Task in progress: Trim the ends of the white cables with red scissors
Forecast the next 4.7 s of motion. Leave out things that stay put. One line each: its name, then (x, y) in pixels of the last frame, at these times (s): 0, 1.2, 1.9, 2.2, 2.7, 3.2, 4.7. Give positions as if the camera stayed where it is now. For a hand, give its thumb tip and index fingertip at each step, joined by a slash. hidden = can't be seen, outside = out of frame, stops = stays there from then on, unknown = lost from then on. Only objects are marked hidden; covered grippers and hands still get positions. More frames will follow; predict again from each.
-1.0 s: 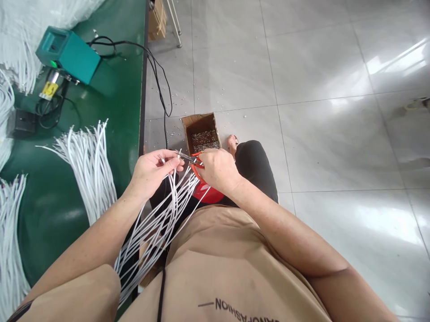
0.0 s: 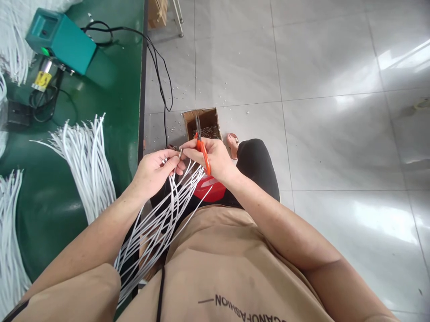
red-handled scissors: (200, 146) (199, 146) (194, 144) (220, 139) (203, 149) (192, 149) (196, 161)
left hand: (180, 157)/(184, 160) (183, 156)/(184, 164) (185, 162)/(178, 175) (187, 163)/(185, 166) (186, 163)/(178, 155) (187, 166)/(183, 140) (181, 156)/(182, 159)
right hand: (188, 151)/(183, 153) (184, 152)/(184, 155) (176, 156)/(180, 161) (200, 139)/(204, 147) (185, 148)/(189, 155) (184, 153)/(189, 159) (199, 165)/(203, 168)

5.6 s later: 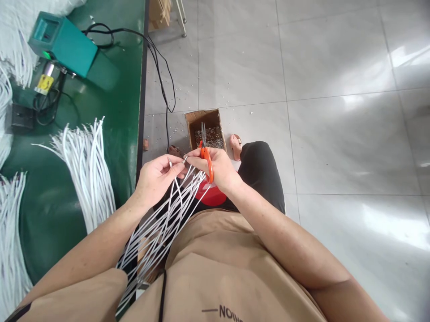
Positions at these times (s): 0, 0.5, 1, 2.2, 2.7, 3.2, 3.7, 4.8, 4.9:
red-handled scissors: (205, 152) (203, 156) (208, 154) (203, 159) (183, 163) (203, 162) (200, 166) (203, 154) (203, 154)
left hand: (185, 164)/(184, 165) (187, 167)/(187, 166) (182, 165)/(186, 168) (188, 167)/(183, 154) (189, 178)/(184, 153) (184, 164)/(178, 152) (185, 166)/(178, 151) (186, 165)/(186, 168) (186, 165)/(187, 168)
right hand: (188, 160)/(186, 159) (187, 162)/(187, 163) (192, 158)/(189, 164) (187, 156)/(190, 165) (176, 165)/(185, 171) (194, 163)/(203, 171) (198, 169)/(207, 173) (187, 160)/(185, 163) (187, 160)/(186, 163)

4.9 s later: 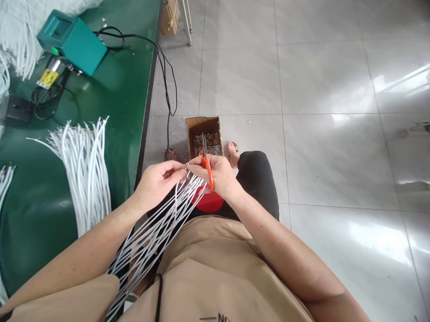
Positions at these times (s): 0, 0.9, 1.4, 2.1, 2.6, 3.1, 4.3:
red-handled scissors: (205, 161) (205, 163) (201, 163) (211, 186) (140, 220) (158, 250) (147, 261)
bunch of white cables: (159, 227) (157, 227) (157, 225) (162, 237) (142, 247) (140, 260) (129, 269)
left hand: (187, 170)/(187, 173) (185, 168)/(185, 176) (187, 169)/(189, 159) (181, 169)/(175, 147) unknown
right hand: (189, 166)/(188, 169) (187, 166)/(181, 167) (184, 165)/(182, 169) (199, 180)/(199, 186) (142, 227)/(141, 214) (152, 270)/(159, 248) (152, 260)/(157, 258)

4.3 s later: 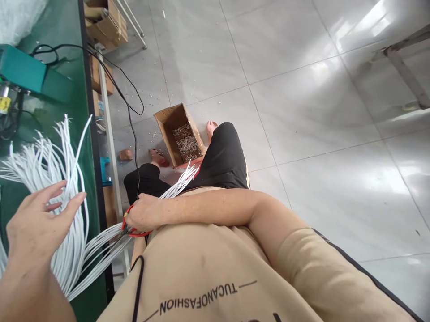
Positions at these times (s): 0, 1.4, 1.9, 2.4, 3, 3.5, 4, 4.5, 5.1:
red-handled scissors: (128, 227) (141, 220) (136, 191) (133, 151) (144, 119) (142, 126) (150, 144) (150, 146) (141, 127)
bunch of white cables: (116, 238) (121, 237) (119, 229) (136, 206) stops
bunch of white cables: (71, 201) hidden hidden (22, 184) (101, 177) (100, 183) (102, 183) stops
right hand: (133, 225)/(139, 225) (143, 225)/(148, 217) (126, 196)/(130, 194) (108, 149)/(124, 159) (126, 118)/(137, 132) (124, 128)/(131, 136) (147, 145)/(156, 149) (147, 147)/(156, 151) (123, 133)/(126, 136)

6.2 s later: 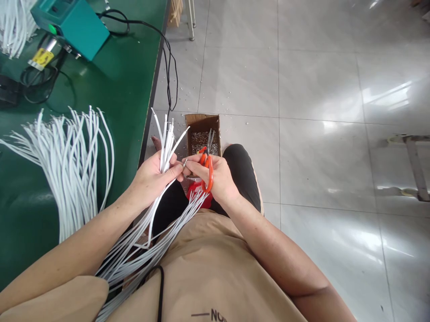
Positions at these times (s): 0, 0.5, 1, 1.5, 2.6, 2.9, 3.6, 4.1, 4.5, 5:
red-handled scissors: (206, 160) (198, 170) (198, 171) (208, 159) (220, 145) (208, 157) (205, 170) (201, 173) (213, 167) (210, 164)
bunch of white cables: (149, 212) (149, 213) (149, 213) (149, 213) (157, 214) (164, 220) (154, 218) stops
left hand: (186, 165)/(176, 165) (184, 165)/(176, 164) (184, 164)/(175, 165) (183, 166)/(179, 165) (186, 161)/(189, 166) (199, 177)/(196, 169) (190, 170)/(181, 165) (190, 171)/(182, 166) stops
right hand: (186, 163)/(185, 170) (198, 174)/(202, 179) (198, 173)/(203, 179) (188, 161)/(185, 163) (203, 139)/(201, 141) (189, 154)/(195, 166) (198, 172)/(208, 178) (200, 175)/(208, 180) (197, 168)/(199, 174) (191, 166)/(193, 174)

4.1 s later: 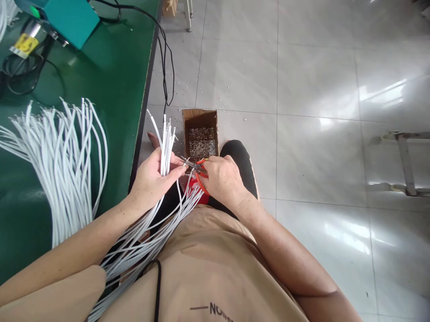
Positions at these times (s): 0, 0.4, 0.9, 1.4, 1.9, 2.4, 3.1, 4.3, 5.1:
red-handled scissors: (199, 169) (211, 163) (208, 160) (207, 161) (207, 146) (207, 160) (196, 166) (207, 158) (195, 167)
left hand: (187, 167)/(179, 162) (186, 166)/(178, 161) (186, 168)/(176, 164) (187, 168)/(176, 162) (186, 163)/(184, 161) (184, 163)/(171, 159) (183, 164)/(173, 161) stops
right hand: (198, 171)/(205, 176) (194, 164)/(196, 169) (188, 162)/(190, 170) (189, 158)/(187, 161) (189, 140)/(190, 143) (191, 158)/(193, 167) (195, 169)/(201, 171) (189, 158)/(183, 158) (194, 169)/(201, 176)

